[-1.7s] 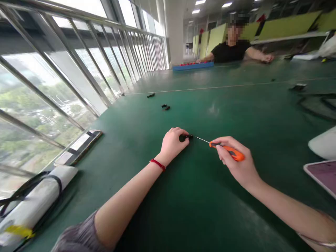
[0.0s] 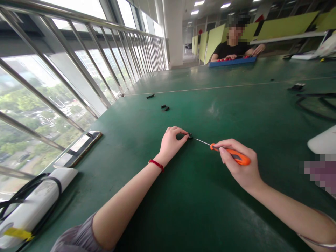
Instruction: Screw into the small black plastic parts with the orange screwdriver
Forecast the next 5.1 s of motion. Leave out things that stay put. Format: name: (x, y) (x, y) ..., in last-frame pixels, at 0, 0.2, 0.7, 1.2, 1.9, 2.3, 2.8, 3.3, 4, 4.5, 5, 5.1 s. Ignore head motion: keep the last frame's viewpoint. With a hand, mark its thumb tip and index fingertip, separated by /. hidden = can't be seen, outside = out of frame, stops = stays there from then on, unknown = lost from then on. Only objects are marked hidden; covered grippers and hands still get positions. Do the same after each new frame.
orange and black screwdriver: (225, 150) (221, 143) (212, 150) (216, 146) (214, 147) stops
small black plastic part: (185, 136) (191, 139) (199, 152) (187, 139) (168, 135) (100, 139) stops
left hand: (188, 135)/(188, 136) (193, 140)/(194, 139) (201, 155)/(201, 154) (187, 143)/(187, 142) (169, 139)/(169, 140) (104, 142)/(101, 142) (101, 141)/(97, 141) (99, 143)/(97, 143) (99, 144)/(96, 144) (99, 143)/(97, 142) (102, 141)/(98, 140) (102, 141)/(99, 141)
right hand: (219, 149)/(214, 150) (213, 149)/(210, 144) (206, 157)/(203, 154) (209, 151)/(207, 147) (207, 151)/(205, 150) stops

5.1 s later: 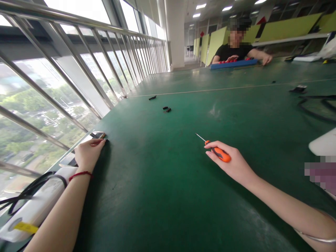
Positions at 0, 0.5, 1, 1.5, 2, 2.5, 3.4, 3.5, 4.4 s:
orange and black screwdriver: (214, 148) (214, 149) (213, 148) (214, 149) (212, 149) (212, 150) (214, 149) (215, 149) (225, 155)
small black plastic part: (103, 140) (104, 141) (107, 138) (193, 146) (194, 146) (194, 146) (194, 145) (193, 143) (189, 141)
left hand: (105, 141)/(102, 141) (106, 142)/(102, 141) (110, 138)/(106, 138) (196, 148)/(198, 148) (197, 148)/(200, 147) (197, 147)/(200, 147) (197, 146)/(199, 145) (195, 145)/(198, 143) (191, 142)/(195, 141)
right hand: (207, 153)/(205, 151) (207, 153)/(205, 151) (207, 153)/(205, 151) (208, 153)/(204, 144) (209, 154)/(202, 147) (209, 154)/(201, 145) (210, 154)/(204, 144) (210, 152)/(206, 142) (221, 155)/(221, 156)

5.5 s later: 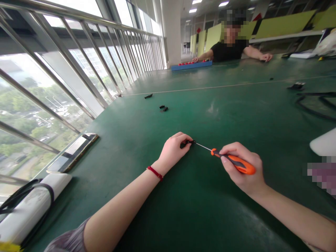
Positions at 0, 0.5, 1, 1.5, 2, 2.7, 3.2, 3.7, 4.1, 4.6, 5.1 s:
orange and black screwdriver: (227, 158) (227, 153) (201, 118) (207, 121) (209, 123) (209, 123) (210, 124) stops
right hand: (222, 157)/(222, 159) (222, 152)/(224, 156) (199, 115)/(198, 105) (206, 115)/(208, 110) (204, 113)/(211, 115) (207, 115)/(210, 111) (205, 111)/(213, 117) (207, 112)/(211, 112) (206, 111)/(209, 115) (207, 116)/(208, 110) (205, 113)/(212, 118)

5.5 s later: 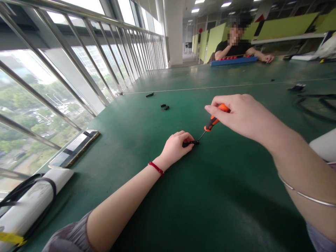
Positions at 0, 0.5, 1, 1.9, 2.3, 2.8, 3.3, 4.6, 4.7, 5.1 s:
right hand: (208, 111)/(214, 117) (208, 110)/(211, 109) (209, 111)/(211, 111) (206, 112)/(209, 115) (208, 110)/(208, 110) (209, 116)/(210, 105) (210, 110)/(211, 111) (209, 115)/(213, 112) (208, 109)/(216, 117) (209, 109)/(216, 117)

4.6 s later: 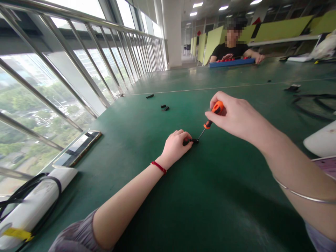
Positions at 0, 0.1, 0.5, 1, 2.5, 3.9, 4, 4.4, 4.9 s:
right hand: (207, 115)/(211, 111) (206, 109)/(214, 116) (207, 108)/(214, 116) (211, 112)/(213, 111) (206, 112)/(213, 114) (208, 107)/(213, 117) (210, 107)/(214, 118) (209, 109)/(212, 116) (210, 112)/(210, 109)

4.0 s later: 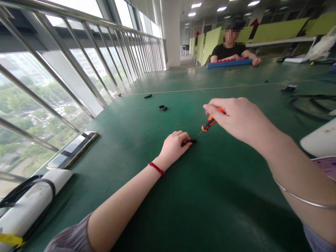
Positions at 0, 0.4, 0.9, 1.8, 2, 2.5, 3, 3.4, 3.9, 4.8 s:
right hand: (207, 108)/(211, 118) (207, 109)/(210, 116) (207, 113)/(207, 109) (203, 115)/(210, 116) (206, 114)/(212, 115) (205, 115)/(210, 116) (203, 116)/(209, 118) (204, 114)/(209, 117) (205, 114)/(210, 117) (204, 119)/(205, 112)

